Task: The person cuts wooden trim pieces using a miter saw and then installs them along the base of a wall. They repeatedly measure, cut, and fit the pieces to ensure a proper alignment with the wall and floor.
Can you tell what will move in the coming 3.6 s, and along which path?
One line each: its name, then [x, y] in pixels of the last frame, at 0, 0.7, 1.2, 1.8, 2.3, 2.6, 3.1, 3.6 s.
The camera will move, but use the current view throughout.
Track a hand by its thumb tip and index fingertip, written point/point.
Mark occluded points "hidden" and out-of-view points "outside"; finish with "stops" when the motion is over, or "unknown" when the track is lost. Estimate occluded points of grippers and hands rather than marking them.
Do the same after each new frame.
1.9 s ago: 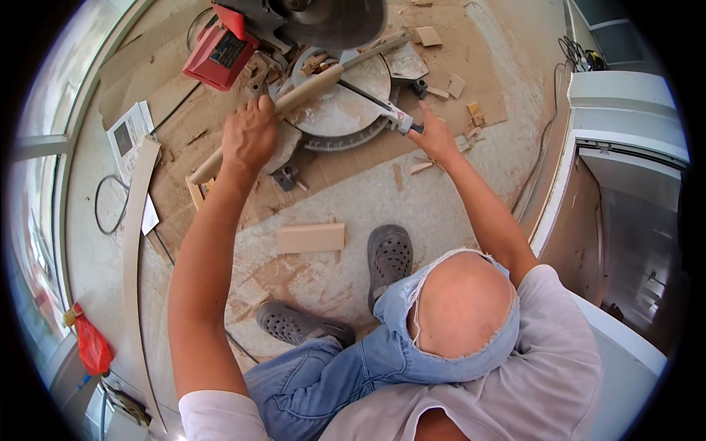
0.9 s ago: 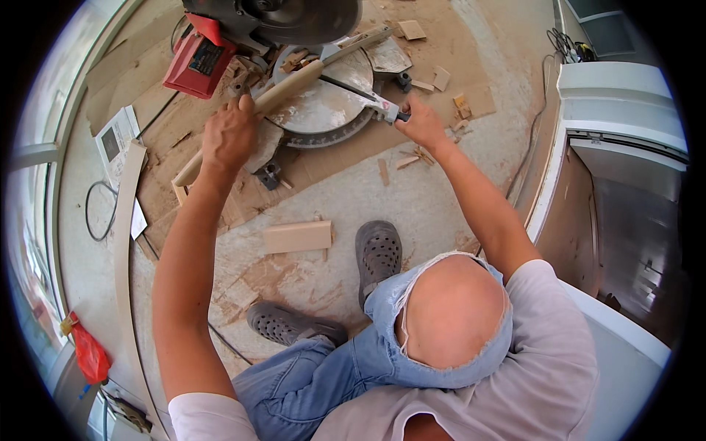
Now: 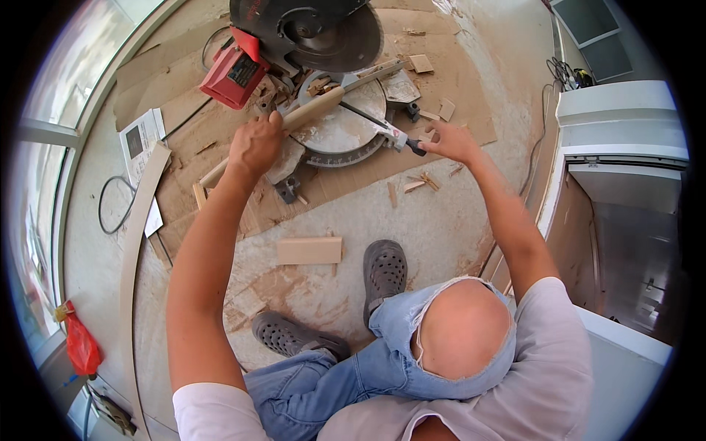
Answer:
red miter saw: [323, 86] [323, 85] [335, 78] [331, 80] [338, 82] [343, 86] [343, 89] [347, 78]
right hand: [424, 143]/[431, 132] outside outside outside [416, 0]/outside [442, 42]/[438, 22] [438, 51]/[434, 29] outside

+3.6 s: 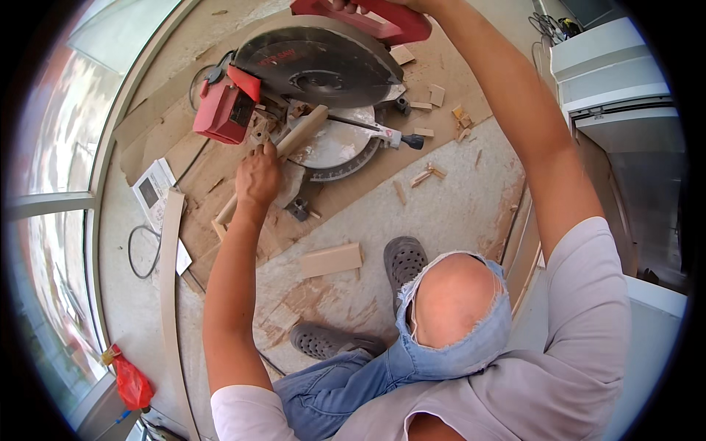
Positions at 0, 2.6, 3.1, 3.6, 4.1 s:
red miter saw: [318, 99] [281, 126] [304, 97] stops
longer wooden trim piece: [271, 158] [215, 308] [153, 356] outside hidden
shorter wooden trim piece: [331, 260] [226, 293] [169, 352] outside hidden
left hand: [279, 161]/[268, 156] [212, 309]/[218, 282] [163, 359]/[162, 348] outside unknown
right hand: outside outside outside [539, 424]/[530, 419] unknown

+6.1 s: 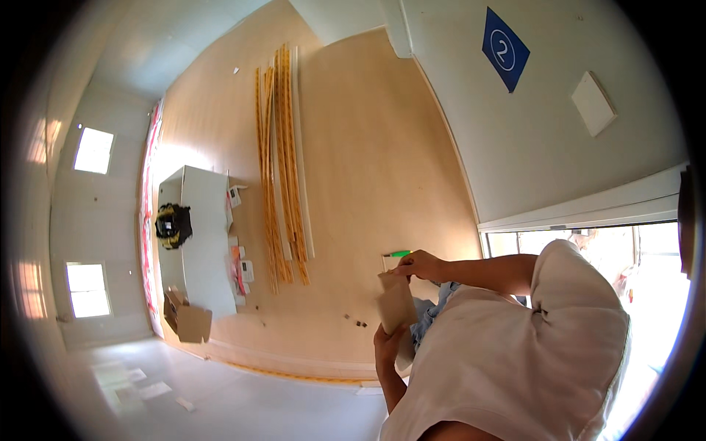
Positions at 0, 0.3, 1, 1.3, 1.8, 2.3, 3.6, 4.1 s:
longer wooden trim piece: [397, 320] [342, 283] [246, 146] [255, 112] [261, 71] [297, 29] [393, 51] [396, 53]
shorter wooden trim piece: [397, 291] [356, 245] [288, 112] [290, 96] [312, 50] [348, 60] [402, 73] [408, 66]
left hand: [404, 325]/[397, 319] [346, 285]/[343, 279] [258, 123]/[267, 128] [262, 94]/[264, 100] [263, 58]/[263, 67] [298, 29]/[301, 28] [393, 52]/[396, 53] [394, 53]/[395, 51]
right hand: [395, 272]/[399, 277] [364, 220]/[366, 227] [316, 102]/[310, 108] [306, 84]/[301, 92] [332, 42]/[329, 46] [351, 59]/[349, 61] [392, 73]/[400, 74] [397, 69]/[404, 68]

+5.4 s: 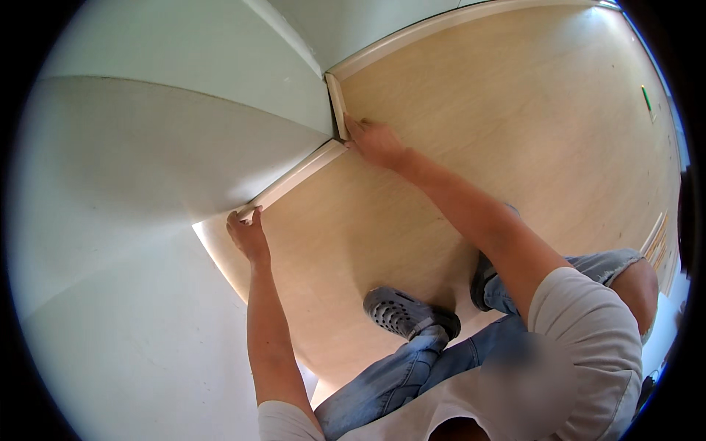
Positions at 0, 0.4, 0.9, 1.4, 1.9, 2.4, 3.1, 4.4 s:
left hand: [259, 208]/[235, 212] [260, 207]/[236, 211] [262, 203]/[237, 208] [261, 201]/[235, 210] [266, 197]/[247, 215] [299, 169]/[304, 185] [311, 156]/[312, 170] [309, 158]/[313, 168]
right hand: [348, 144]/[348, 115] [350, 143]/[345, 113] [344, 145]/[341, 106] stops

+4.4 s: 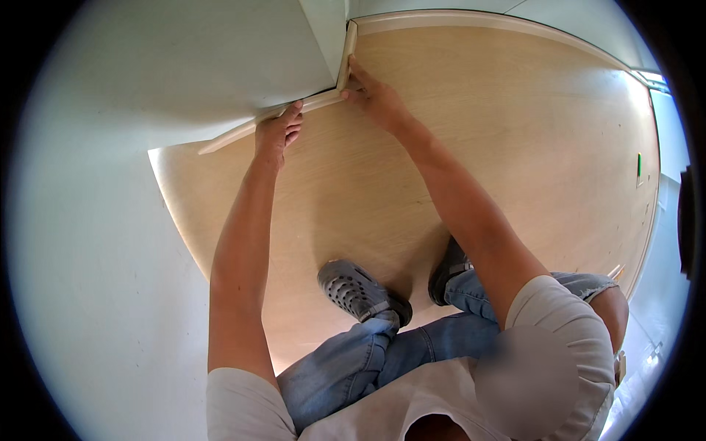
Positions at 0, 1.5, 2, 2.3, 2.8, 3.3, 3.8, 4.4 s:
left hand: [301, 102]/[299, 115] [222, 141]/[216, 142] [222, 143]/[214, 142] [221, 143]/[211, 142] [225, 133]/[212, 140] [228, 135]/[215, 139] [228, 135]/[206, 134] [302, 110]/[295, 127]

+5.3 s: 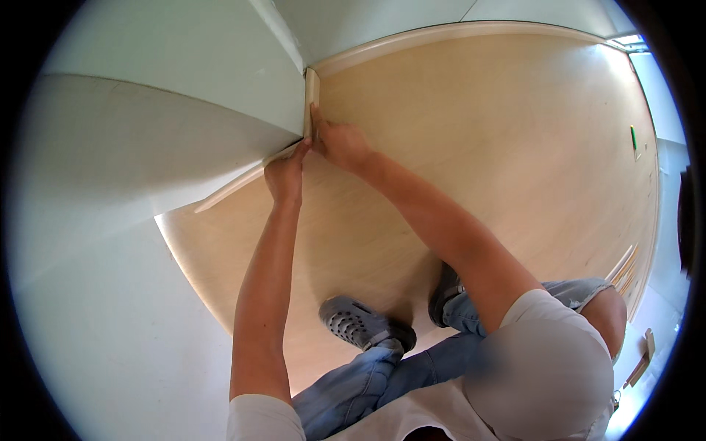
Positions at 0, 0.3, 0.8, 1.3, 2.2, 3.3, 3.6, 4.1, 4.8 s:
left hand: [307, 141]/[303, 164] [311, 141]/[303, 157] [307, 141]/[298, 172] [308, 144]/[300, 155] [305, 142]/[302, 153] [311, 137]/[305, 147] [299, 145]/[301, 156] [224, 185]/[198, 203] [227, 183]/[202, 198]
right hand: [316, 145]/[320, 104] [332, 98]/[335, 92] [325, 59]/[331, 75] [316, 88]/[325, 95] [319, 147]/[319, 139] [320, 145]/[325, 138] stops

